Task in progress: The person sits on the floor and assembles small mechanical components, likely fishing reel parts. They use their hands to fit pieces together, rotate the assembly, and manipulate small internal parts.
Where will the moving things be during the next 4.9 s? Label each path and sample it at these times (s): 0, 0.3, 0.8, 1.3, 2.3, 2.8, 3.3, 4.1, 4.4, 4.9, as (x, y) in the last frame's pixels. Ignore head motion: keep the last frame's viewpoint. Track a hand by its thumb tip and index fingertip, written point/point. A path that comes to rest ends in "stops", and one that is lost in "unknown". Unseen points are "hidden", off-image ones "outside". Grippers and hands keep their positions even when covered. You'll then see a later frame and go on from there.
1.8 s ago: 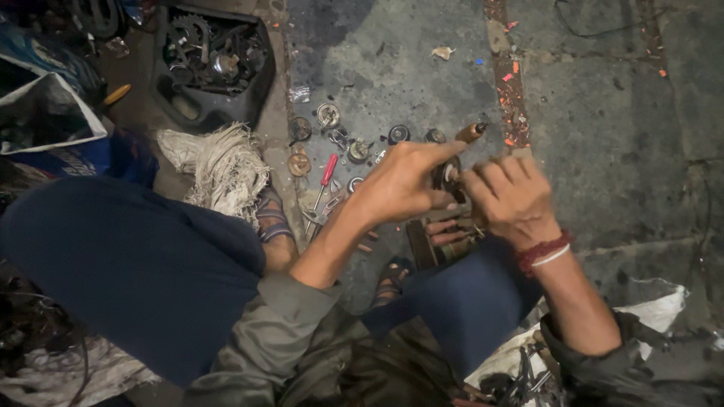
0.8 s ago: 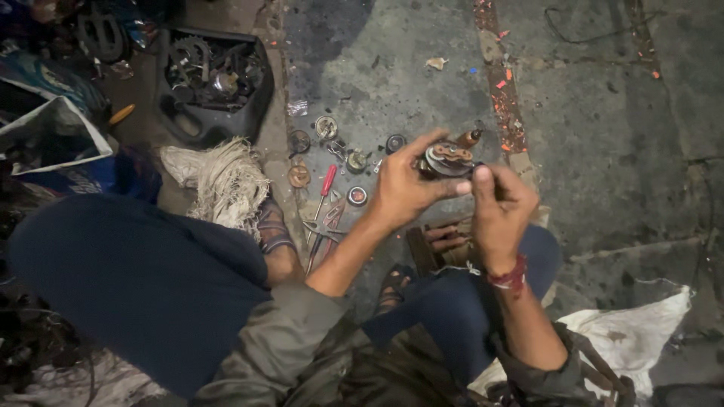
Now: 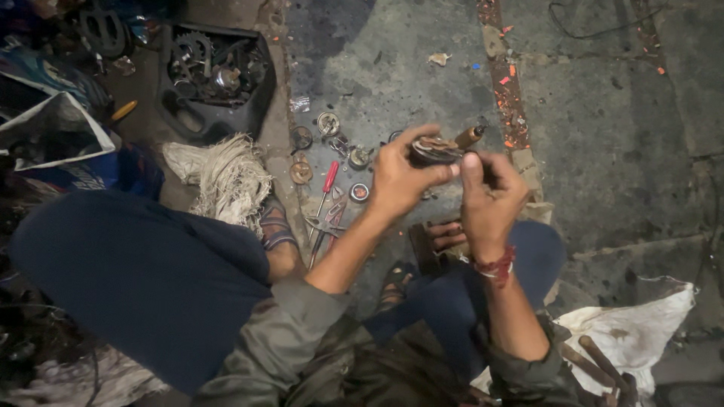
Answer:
bicycle bell base with gears and lever: (434, 151) (422, 149) (428, 158) (439, 176) (439, 183) (438, 197) (425, 210) (434, 206) (428, 202) (425, 210)
left hand: (452, 172)/(439, 127) (441, 171)/(430, 132) (437, 179)/(438, 138) (444, 183)/(447, 137) (439, 196)/(453, 117) (449, 218)/(455, 130) (410, 222)/(454, 151) (405, 212)/(465, 138) (407, 210)/(462, 136) (419, 217)/(456, 147)
right hand: (470, 159)/(468, 161) (459, 162)/(461, 166) (463, 170)/(465, 153) (451, 186)/(452, 163) (450, 201)/(454, 170) (455, 200)/(463, 196) (440, 217)/(443, 212) (449, 217)/(453, 211) (443, 215)/(452, 208) (448, 225)/(435, 206)

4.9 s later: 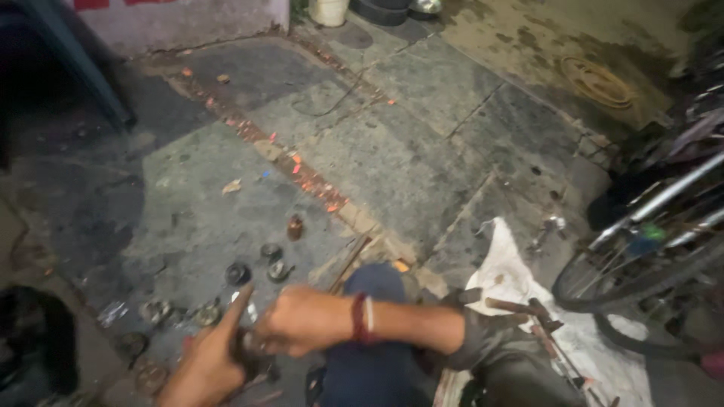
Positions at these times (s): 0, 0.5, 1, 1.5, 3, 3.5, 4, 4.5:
bicycle bell base with gears and lever: (251, 350) (250, 291) (239, 292) (235, 289) (233, 289) (240, 299) (247, 302) (282, 314)
left hand: (256, 357)/(251, 277) (277, 296)/(221, 252) (266, 291)/(208, 259) (262, 292)/(202, 254) (262, 290)/(195, 254) (264, 309)/(239, 277) (258, 301)/(245, 291) (281, 326)/(276, 308)
right hand: (275, 351)/(255, 342) (275, 293)/(266, 274) (261, 289)/(257, 275) (263, 281)/(254, 273) (270, 276)/(252, 267) (264, 281)/(259, 267) (287, 258)/(268, 261) (272, 269)/(271, 281)

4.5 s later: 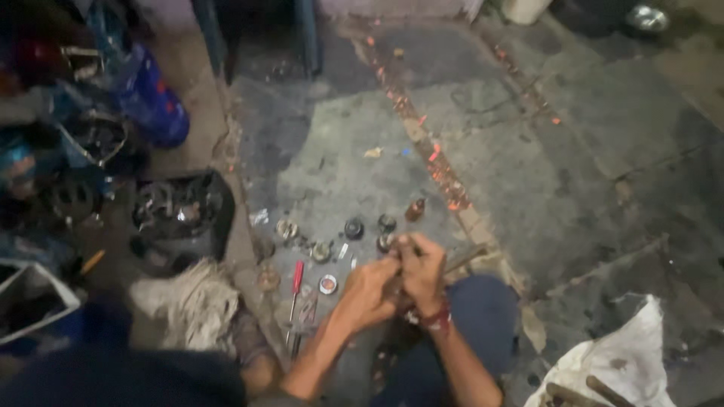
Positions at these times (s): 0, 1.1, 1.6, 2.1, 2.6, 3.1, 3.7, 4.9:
bicycle bell base with gears and lever: (398, 283) (401, 288) (384, 259) stops
left hand: (395, 294)/(396, 275) (407, 284)/(406, 266) (397, 284)/(384, 237) (405, 270)/(372, 224) (399, 272)/(368, 219) (399, 279)/(371, 218) (398, 274)/(366, 216) (399, 268)/(367, 221)
right hand: (402, 238)/(396, 248) (404, 232)/(397, 234) (414, 248)/(403, 246) (419, 257)/(409, 257) (415, 250)/(415, 231) (414, 250)/(420, 232) (411, 252)/(421, 230) (420, 248)/(414, 233)

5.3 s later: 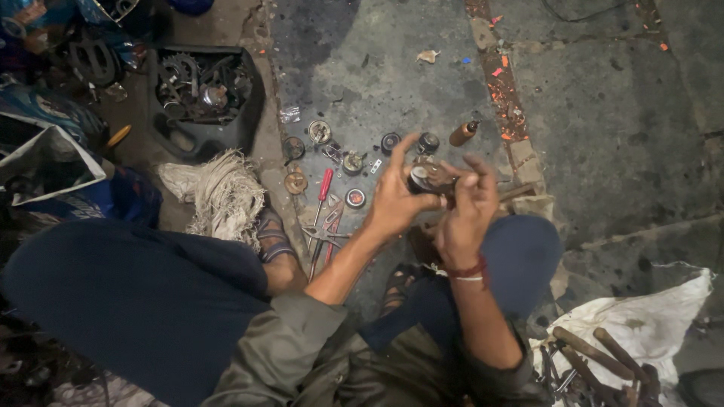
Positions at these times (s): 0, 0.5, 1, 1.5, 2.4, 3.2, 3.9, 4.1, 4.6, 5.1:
bicycle bell base with gears and lever: (430, 179) (375, 143) (331, 120) (348, 125) (401, 138) (411, 143) (411, 147) (413, 148) (400, 146) (411, 151)
black bicycle bell dome: hidden (386, 214) (386, 214) (381, 206) (401, 138) (414, 142) (412, 147) (414, 150) (391, 149) (410, 152)
left hand: (438, 202)/(415, 136) (397, 161)/(353, 107) (362, 134)/(324, 94) (370, 150)/(341, 95) (422, 164)/(409, 112) (423, 176)/(412, 115) (427, 180)/(416, 116) (429, 180)/(415, 119) (413, 169)/(411, 119) (423, 185)/(413, 119)
right hand: (469, 173)/(466, 155) (436, 166)/(428, 164) (387, 207)/(397, 194) (381, 203)/(393, 195) (439, 166)/(431, 107) (436, 166)/(435, 112) (442, 134)/(429, 117) (446, 127)/(438, 121) (432, 172)/(424, 120) (441, 159)/(437, 130)

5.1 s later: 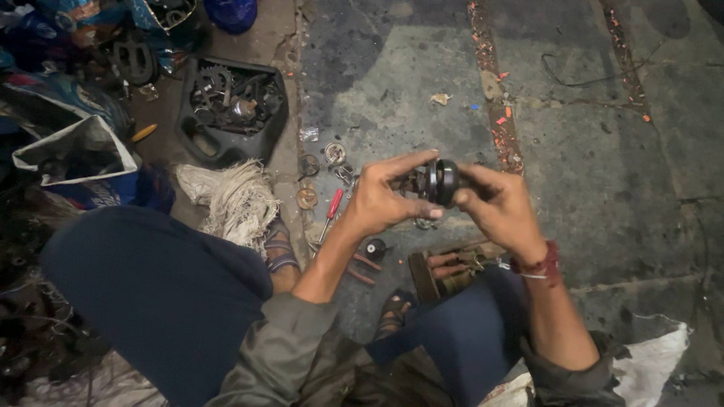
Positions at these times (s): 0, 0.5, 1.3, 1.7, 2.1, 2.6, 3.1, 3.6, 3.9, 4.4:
bicycle bell base with gears and lever: (428, 182) (427, 179) (430, 181) (428, 182) (426, 181) (425, 182) (426, 190) (424, 192) stops
black bicycle bell dome: (447, 182) (445, 179) (448, 182) (445, 182) (442, 181) (430, 166) (429, 177) (428, 180) stops
left hand: (436, 215)/(432, 154) (441, 207)/(431, 153) (439, 213)/(436, 154) (438, 213)/(435, 154) (437, 212)/(434, 152) (440, 195)/(417, 146) (433, 210)/(419, 140) (443, 211)/(409, 134) (436, 219)/(429, 148) (446, 215)/(413, 139)
right hand: (453, 193)/(451, 166) (470, 178)/(464, 164) (459, 209)/(477, 150) (454, 212)/(467, 147) (457, 200)/(466, 143) (449, 199)/(454, 194) (460, 186)/(456, 187) (461, 194)/(461, 185) (467, 188)/(463, 185) (459, 192)/(459, 183)

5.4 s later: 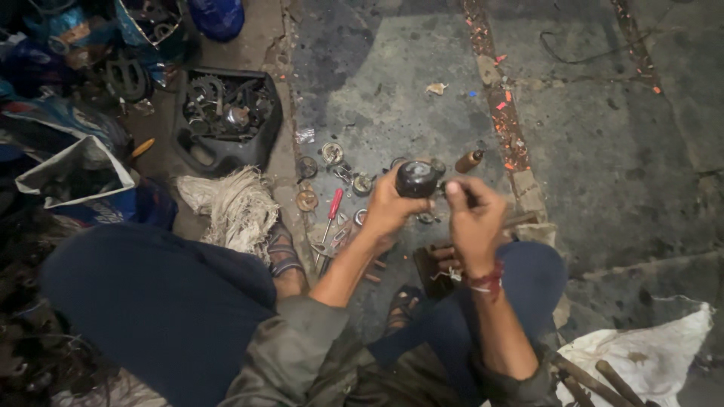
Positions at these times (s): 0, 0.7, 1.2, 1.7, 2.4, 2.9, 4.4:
bicycle bell base with gears and lever: (415, 189) (409, 196) (420, 198) (411, 188) (408, 184) (413, 186) (435, 207)
black bicycle bell dome: (416, 177) (414, 186) (429, 191) (417, 177) (411, 174) (416, 174) (436, 198)
left hand: (431, 204)/(430, 163) (419, 189)/(410, 164) (422, 199)/(413, 145) (423, 188)/(400, 138) (414, 182)/(408, 148) (433, 203)/(416, 146) (444, 222)/(439, 193)
right hand: (448, 185)/(447, 183) (435, 205)/(440, 204) (422, 202)/(433, 173) (441, 202)/(445, 187) (428, 202)/(433, 196) (440, 193)/(440, 192) (461, 210)/(462, 211)

